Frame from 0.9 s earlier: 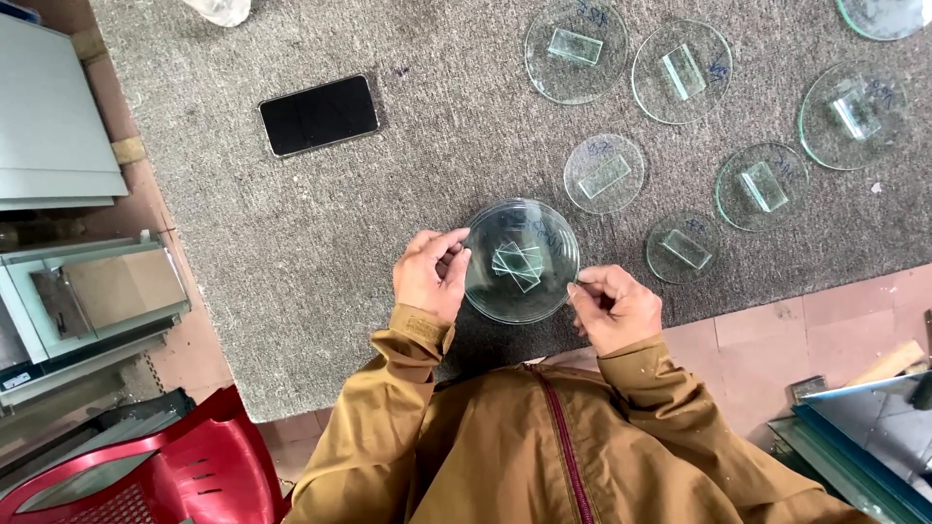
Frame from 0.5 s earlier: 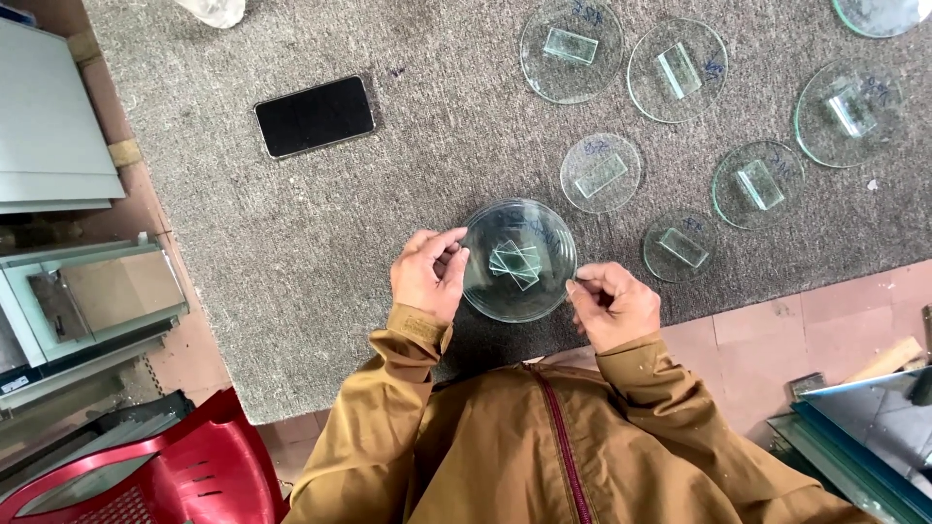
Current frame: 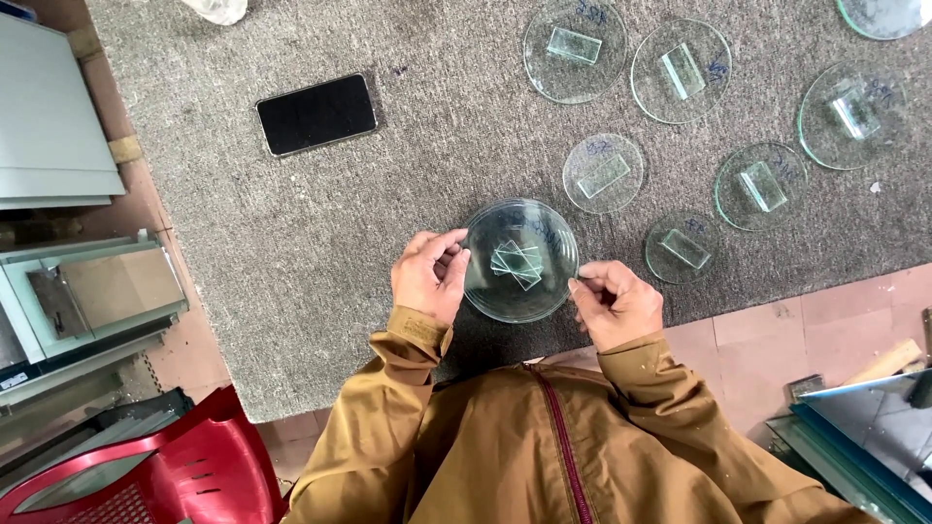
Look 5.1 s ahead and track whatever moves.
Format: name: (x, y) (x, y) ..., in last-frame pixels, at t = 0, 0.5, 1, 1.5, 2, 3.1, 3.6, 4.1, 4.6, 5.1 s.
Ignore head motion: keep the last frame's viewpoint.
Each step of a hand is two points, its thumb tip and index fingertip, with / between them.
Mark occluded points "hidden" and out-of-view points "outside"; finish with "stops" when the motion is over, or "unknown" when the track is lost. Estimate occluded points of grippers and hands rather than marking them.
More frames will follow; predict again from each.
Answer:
left hand: (463, 252)/(466, 235) (462, 253)/(464, 236) (462, 254)/(463, 237) (463, 254)/(464, 238) (462, 255)/(462, 239) (459, 259)/(456, 240) (457, 274)/(444, 245) (439, 282)/(432, 245) (428, 290)/(429, 245) (424, 289)/(431, 246)

